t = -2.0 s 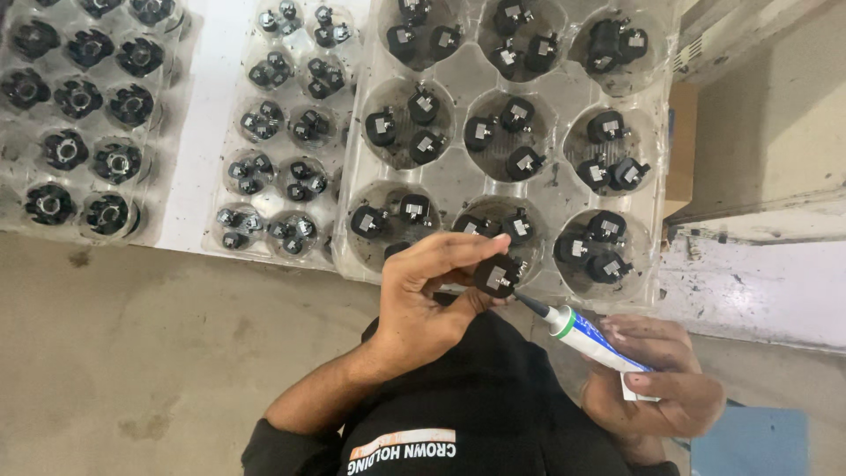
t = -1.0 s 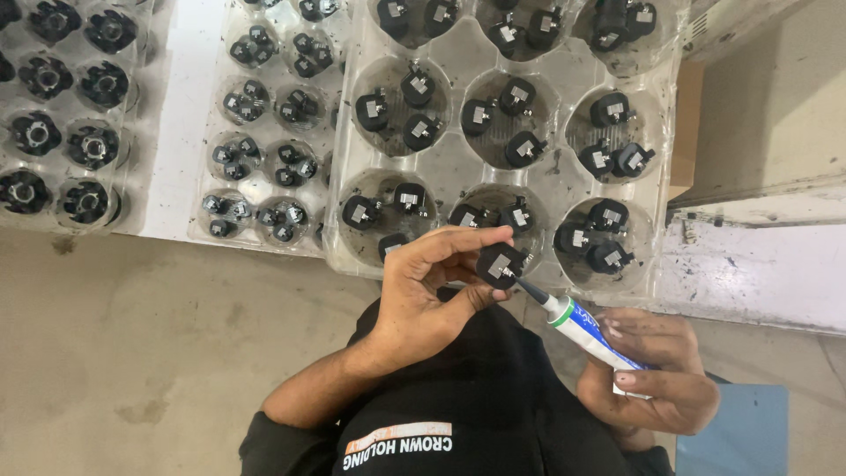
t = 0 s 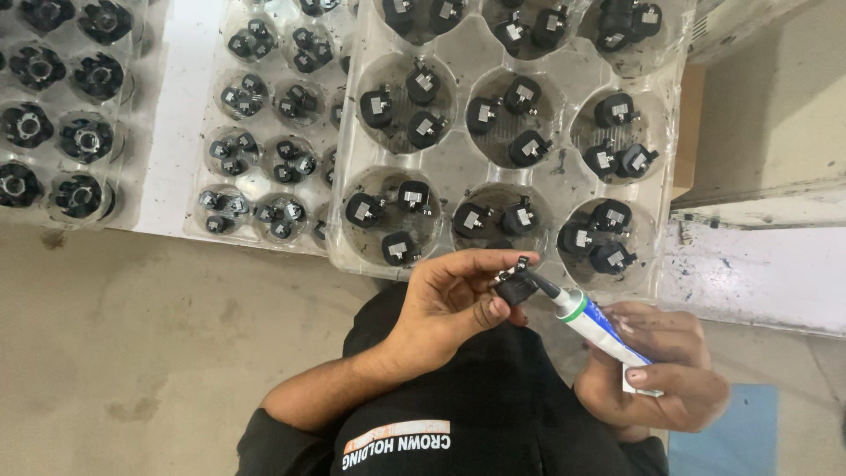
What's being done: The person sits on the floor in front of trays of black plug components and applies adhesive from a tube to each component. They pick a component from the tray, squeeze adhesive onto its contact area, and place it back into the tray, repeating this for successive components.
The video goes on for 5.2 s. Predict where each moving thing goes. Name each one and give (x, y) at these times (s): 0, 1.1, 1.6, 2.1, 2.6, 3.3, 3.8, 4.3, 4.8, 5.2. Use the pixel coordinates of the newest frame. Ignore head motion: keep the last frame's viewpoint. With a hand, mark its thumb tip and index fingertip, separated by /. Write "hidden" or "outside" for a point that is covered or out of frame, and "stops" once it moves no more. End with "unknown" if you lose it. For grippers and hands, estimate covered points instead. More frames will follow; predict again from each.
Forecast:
white and blue adhesive tube: (599, 331) (663, 329) (650, 322) (662, 318) (672, 330) (609, 318) (591, 322) (589, 330) (589, 333) (622, 334)
black plug component: (514, 284) (523, 47) hidden hidden hidden hidden hidden hidden hidden hidden
black plug component: (645, 20) (645, 20) (645, 20) (645, 20) (590, 107) (501, 250) (507, 258) (509, 260) (506, 260) (522, 279)
left hand: (502, 304)/(519, 256) (521, 83)/(516, 25) unknown
right hand: (601, 321)/(657, 356) (659, 327)/(715, 365) (643, 322)/(692, 353) (656, 323)/(692, 353) (679, 332)/(708, 363) (607, 309)/(669, 342) (587, 312)/(638, 347) (589, 333)/(625, 360) (589, 340)/(626, 365) (617, 329)/(671, 362)

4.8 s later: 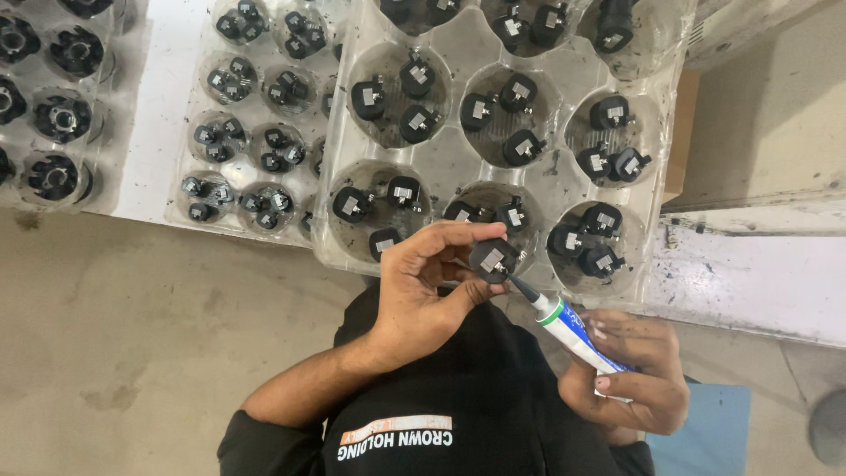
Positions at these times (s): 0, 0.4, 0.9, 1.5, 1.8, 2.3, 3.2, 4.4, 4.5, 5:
white and blue adhesive tube: (574, 336) (607, 339) (593, 336) (587, 339) (658, 344) (651, 331) (638, 334) (597, 320) (595, 321) (579, 327)
black plug component: (493, 260) (509, 281) (519, 287) (512, 287) (533, 262) (601, 32) (642, 53) stops
black plug component: (613, 36) (613, 36) (613, 36) (613, 36) (613, 36) hidden hidden (494, 269) (494, 266) (503, 259)
left hand: (501, 287)/(500, 232) (507, 305)/(512, 251) (509, 310)/(527, 259) (484, 298)/(512, 265) (522, 282)/(531, 229) (578, 57)/(584, 9) unknown
right hand: (573, 342)/(609, 369) (602, 333)/(654, 368) (591, 325)/(642, 365) (586, 331)/(633, 367) (654, 325)/(705, 378) (650, 331)/(689, 371) (636, 338)/(673, 369) (588, 306)/(650, 341) (589, 305)/(646, 340) (577, 312)/(620, 352)

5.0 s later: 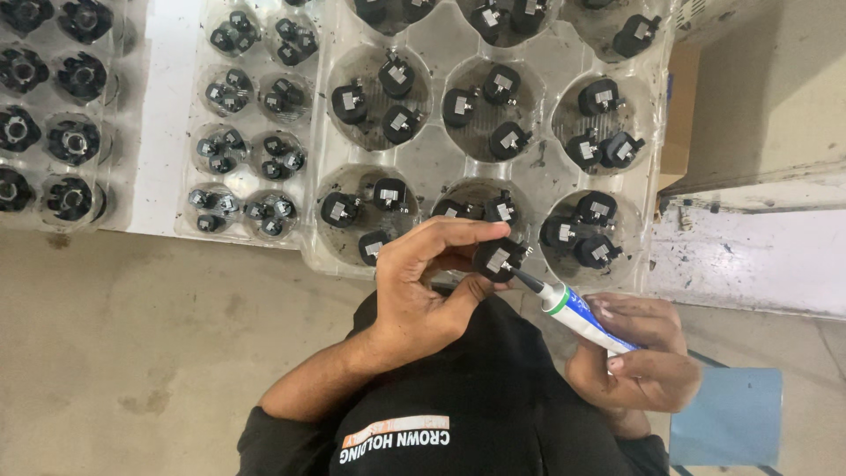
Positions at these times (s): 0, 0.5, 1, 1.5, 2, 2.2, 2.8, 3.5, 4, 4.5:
white and blue adhesive tube: (587, 321) (588, 326) (594, 328) (605, 327) (600, 331) (625, 332) (639, 328) (646, 320) (653, 319) (674, 323)
black plug component: (500, 259) (505, 259) (505, 264) (521, 281) (516, 284) (515, 276) (575, 5) (570, 35) stops
left hand: (496, 274)/(502, 227) (504, 281)/(510, 227) (513, 288)/(511, 231) (513, 302)/(526, 251) (494, 297)/(520, 262) (508, 298)/(519, 244) (582, 39)/(548, 5) (576, 23)/outside outside outside
right hand: (584, 307)/(630, 346) (596, 330)/(617, 367) (603, 324)/(636, 357) (608, 311)/(654, 353) (580, 333)/(647, 356) (621, 315)/(678, 359) (636, 323)/(681, 362) (640, 323)/(680, 351) (647, 317)/(676, 350) (674, 327)/(703, 360)

